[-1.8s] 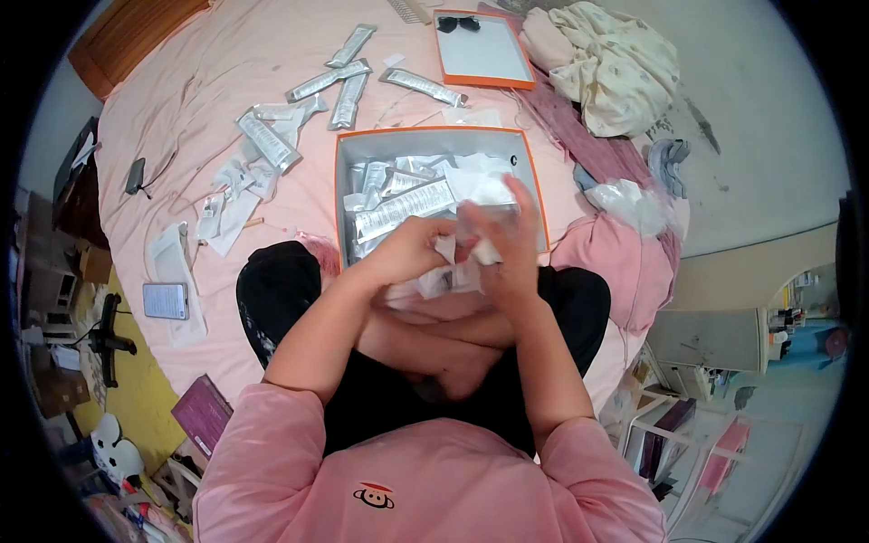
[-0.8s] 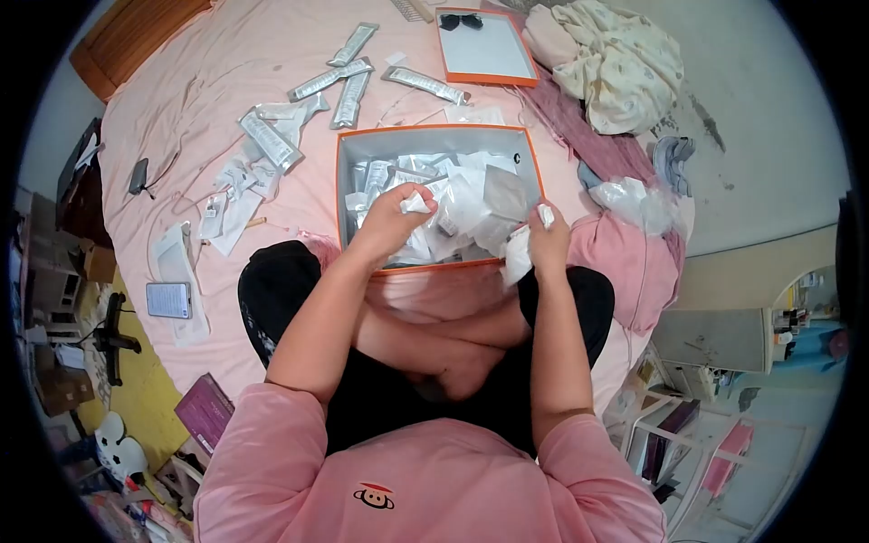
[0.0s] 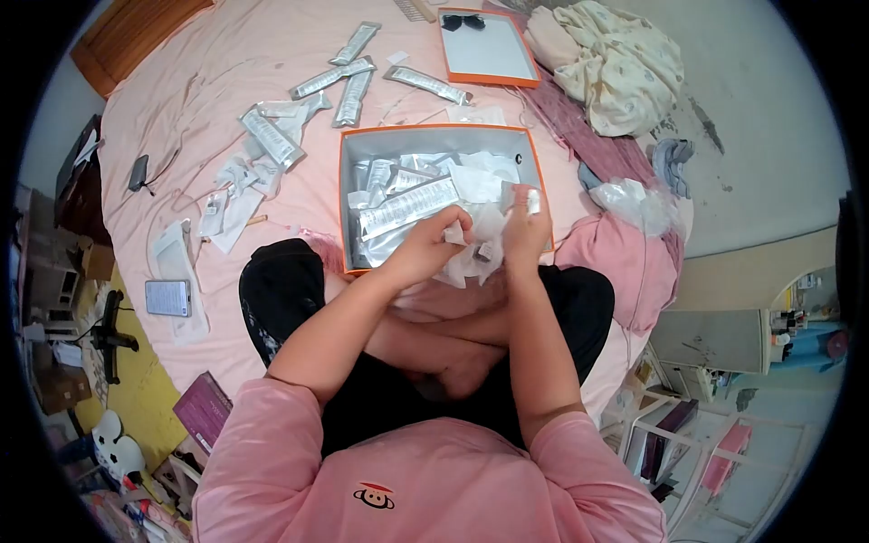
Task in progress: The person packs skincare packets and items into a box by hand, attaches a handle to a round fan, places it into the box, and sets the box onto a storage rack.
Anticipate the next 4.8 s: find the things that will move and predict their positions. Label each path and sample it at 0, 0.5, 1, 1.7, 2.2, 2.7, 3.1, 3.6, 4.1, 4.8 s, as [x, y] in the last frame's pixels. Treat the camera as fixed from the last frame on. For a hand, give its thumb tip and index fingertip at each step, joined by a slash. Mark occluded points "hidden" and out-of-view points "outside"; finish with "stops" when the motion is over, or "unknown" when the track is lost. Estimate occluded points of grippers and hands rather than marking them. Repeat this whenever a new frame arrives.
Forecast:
crumpled white wipe: [497, 240] [468, 246] [510, 251] [473, 225] [471, 245] [466, 251] [462, 242] [459, 236] [459, 236] [474, 247]
clear plastic packet: [468, 251] [454, 263] [439, 206] [462, 230] [457, 212] [433, 231] [433, 231] [433, 231] [433, 231] hidden
long silver foil packet: [272, 137] [272, 137] [272, 137] [272, 137] [272, 137] [272, 137] [272, 137] [272, 137] [263, 130] [432, 90]
left hand: [461, 249]/[465, 235] [479, 247]/[490, 235] [419, 180]/[400, 161] [478, 238]/[478, 214] [462, 206]/[468, 202] [432, 187]/[397, 163] [396, 164]/[369, 124] [307, 173]/[283, 142] [285, 156]/[287, 147] [397, 136]/[400, 120]
right hand: [523, 187]/[519, 189] [488, 205]/[479, 204] [548, 205]/[531, 208] [475, 204]/[475, 200] [496, 188]/[465, 182] [490, 217]/[481, 203] [470, 242]/[469, 216] [471, 246]/[464, 218] [468, 244]/[463, 218] [476, 239]/[483, 217]

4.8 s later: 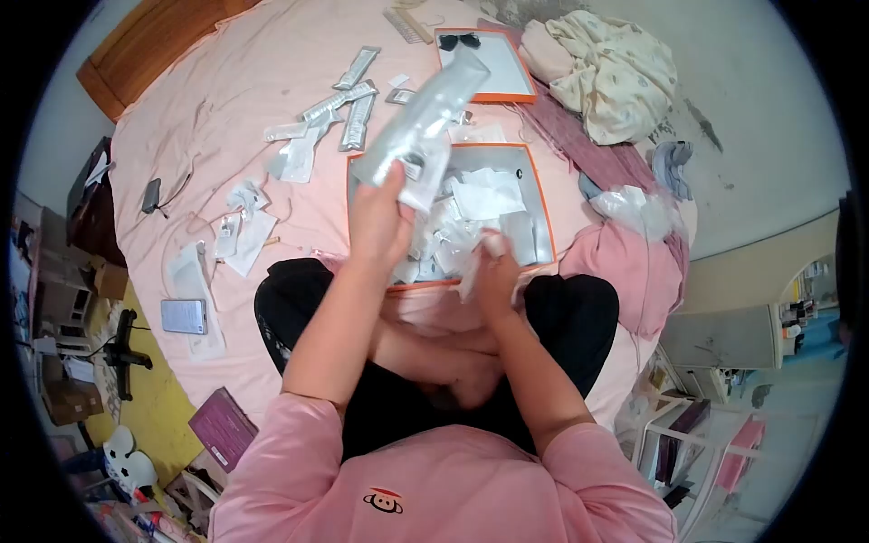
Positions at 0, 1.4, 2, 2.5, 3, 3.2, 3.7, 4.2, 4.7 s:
crumpled white wipe: [478, 261] [439, 264] [507, 222] [464, 233] [530, 181] [549, 170] [574, 223] [461, 230] [506, 260]
long silver foil packet: [424, 119] [504, 207] [476, 180] [492, 189] [495, 229] [502, 232] [516, 217] [436, 228] [521, 230]
left hand: [399, 160]/[401, 144] [447, 237]/[458, 227] [446, 214]/[455, 201] [454, 217]/[477, 217] [480, 241]/[495, 250] [484, 249]/[499, 250] [481, 240]/[493, 253] [477, 262]/[486, 275] [462, 249]/[468, 251]
right hand: [479, 253]/[484, 232] [441, 235]/[436, 223] [533, 185]/[535, 166] [460, 228]/[461, 199] [518, 176]/[522, 149] [537, 160]/[539, 148] [595, 172]/[578, 165] [448, 217]/[451, 199] [545, 210]/[531, 205]

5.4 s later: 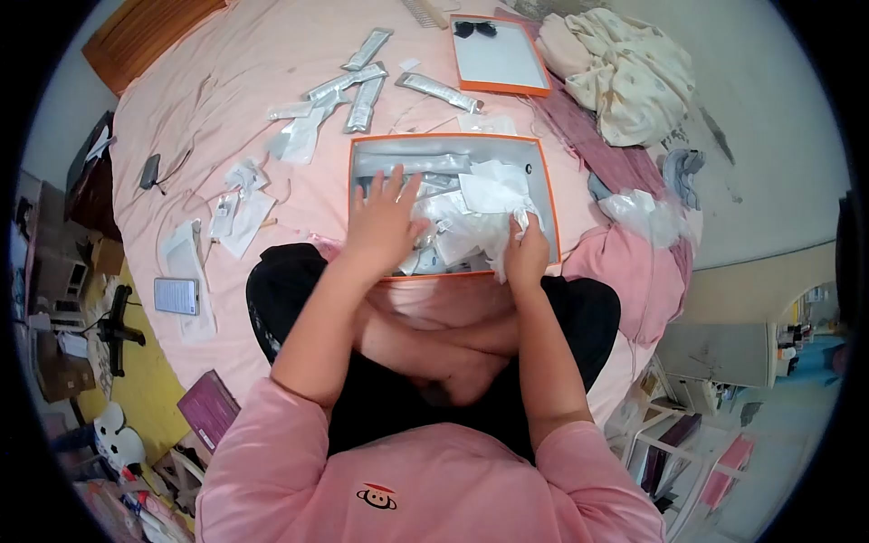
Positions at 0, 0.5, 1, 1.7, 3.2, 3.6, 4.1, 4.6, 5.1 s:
crumpled white wipe: [516, 231] [515, 226] [512, 223] [514, 224] [516, 246] [493, 244] [527, 248] [532, 211] [528, 234]
small crinkled clear packet: [246, 175] [246, 175] [253, 163] [292, 126] [474, 226] [461, 228] [480, 225] [485, 227] [438, 173]
small clear wrapped item: [224, 214] [228, 204] hidden hidden [243, 171] stops
left hand: [419, 215]/[413, 176] [237, 217]/[213, 204] [239, 195]/[225, 195] [289, 161]/[280, 151] [490, 275]/[485, 277] [480, 281]/[483, 268] [499, 251]/[492, 262] [491, 239]/[474, 263] [434, 204]/[428, 182]
right hand: [513, 220]/[522, 213] [506, 221]/[517, 215] [504, 217]/[513, 211] [505, 220]/[515, 212] [554, 197]/[517, 203] [476, 239]/[472, 224] [565, 200]/[539, 190] [532, 190]/[523, 187] [531, 213]/[538, 210]

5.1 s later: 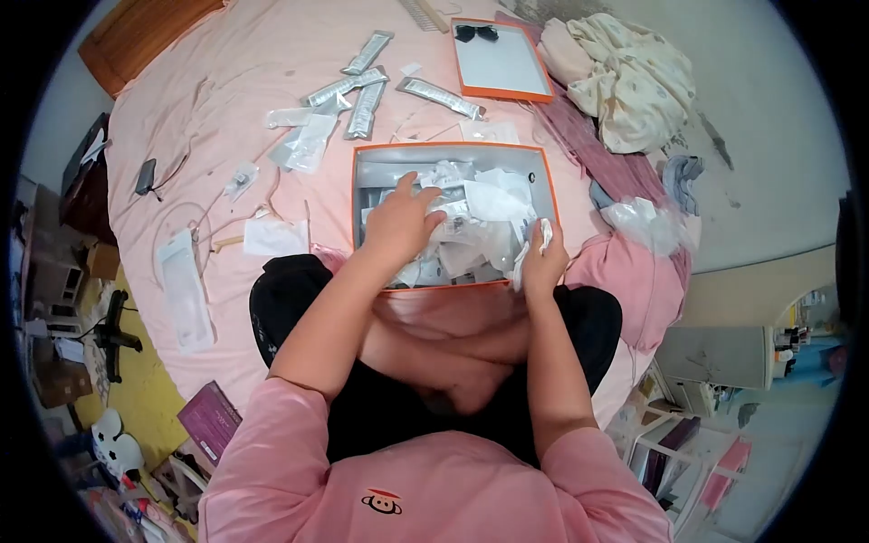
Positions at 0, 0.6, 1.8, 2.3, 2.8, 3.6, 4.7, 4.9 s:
crumpled white wipe: [534, 246] [523, 237] [525, 236] [491, 258] [551, 202] [559, 227] [525, 261] [541, 261]
translucent white sachet: [312, 141] [312, 141] [283, 88] [498, 218] [501, 249] [501, 259] [454, 192] [454, 192]
long silver foil packet: [291, 144] [291, 144] [291, 144] [291, 144] [291, 144] [291, 144] [364, 103] [478, 184]
left hand: [441, 217]/[435, 194] [308, 158]/[270, 144] [300, 111]/[298, 107] [478, 263]/[492, 241] [483, 262]/[491, 234] [483, 242]/[486, 269] [348, 150]/[358, 147] [437, 218]/[444, 204]
right hand: [537, 225]/[543, 221] [521, 233]/[527, 222] [521, 240]/[529, 229] [490, 250]/[488, 224] [545, 190]/[545, 181] [568, 203]/[563, 200] [532, 235]/[538, 228] [538, 242]/[544, 231]

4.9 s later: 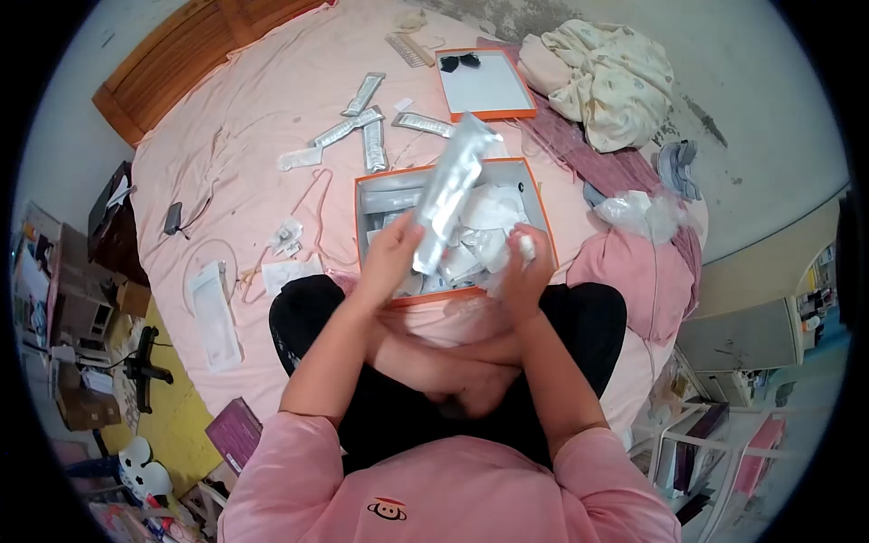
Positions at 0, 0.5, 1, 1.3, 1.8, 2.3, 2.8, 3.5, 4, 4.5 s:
crumpled white wipe: [520, 254] [532, 200] [550, 210] [519, 245] [454, 250] [551, 208] [531, 246] [523, 246] [524, 243] [464, 255]
long silver foil packet: [452, 193] [491, 249] [501, 238] [459, 216] [428, 292] [448, 238] [410, 226] stops
flat white sachet: [291, 274] [291, 274] [291, 274] [291, 274] [291, 274] [291, 274] [291, 274] [300, 269] [297, 201] [457, 290]
left hand: [420, 226]/[428, 215] [462, 279]/[469, 262] [472, 289]/[486, 253] [444, 268]/[450, 220] [454, 313]/[471, 251] [448, 287]/[456, 228] [447, 250]/[454, 214] [295, 279]/[294, 256] [304, 205]/[298, 188] [463, 282]/[470, 231]
right hand: [513, 237]/[519, 226] [521, 193]/[526, 182] [539, 197]/[541, 200] [547, 201]/[529, 197] [456, 238]/[450, 222] [542, 192]/[546, 190] [526, 226]/[531, 224] [517, 233]/[524, 228] [518, 230]/[525, 227] [461, 252]/[454, 235]

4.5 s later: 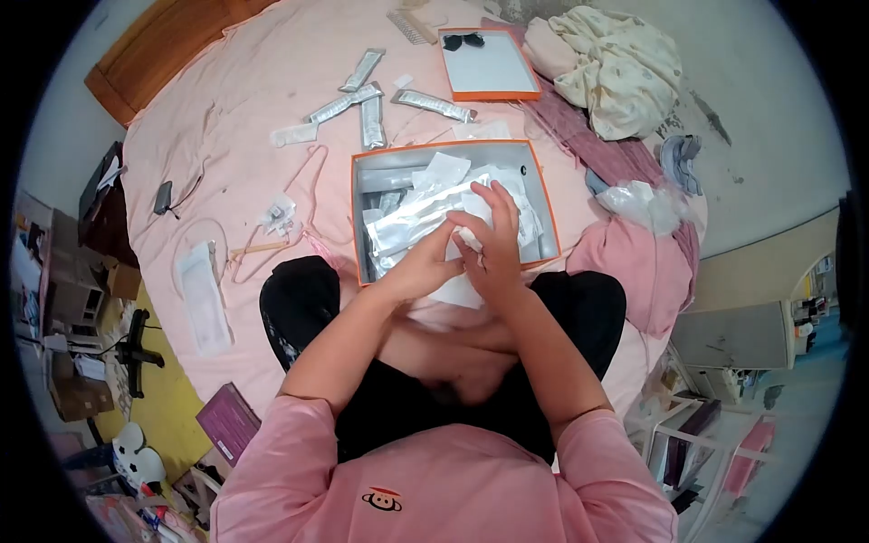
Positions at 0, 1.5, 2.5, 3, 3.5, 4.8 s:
crumpled white wipe: [467, 239] [515, 234] [510, 229] [518, 230] [467, 222] [488, 209]
flat white sachet: [459, 276] [408, 204] [385, 187] stops
small clear wrapped item: hidden hidden [289, 218] [421, 159] [449, 246] [456, 231]
left hand: [465, 266]/[473, 213] [404, 204]/[391, 177] [286, 224]/[277, 209] [430, 182]/[418, 152] [462, 264]/[472, 238] [451, 212]/[463, 219]
right hand: [464, 235]/[458, 217] [512, 211]/[517, 205] [508, 220]/[514, 210] [517, 217]/[523, 209] [462, 208]/[463, 202] [488, 186]/[481, 189]

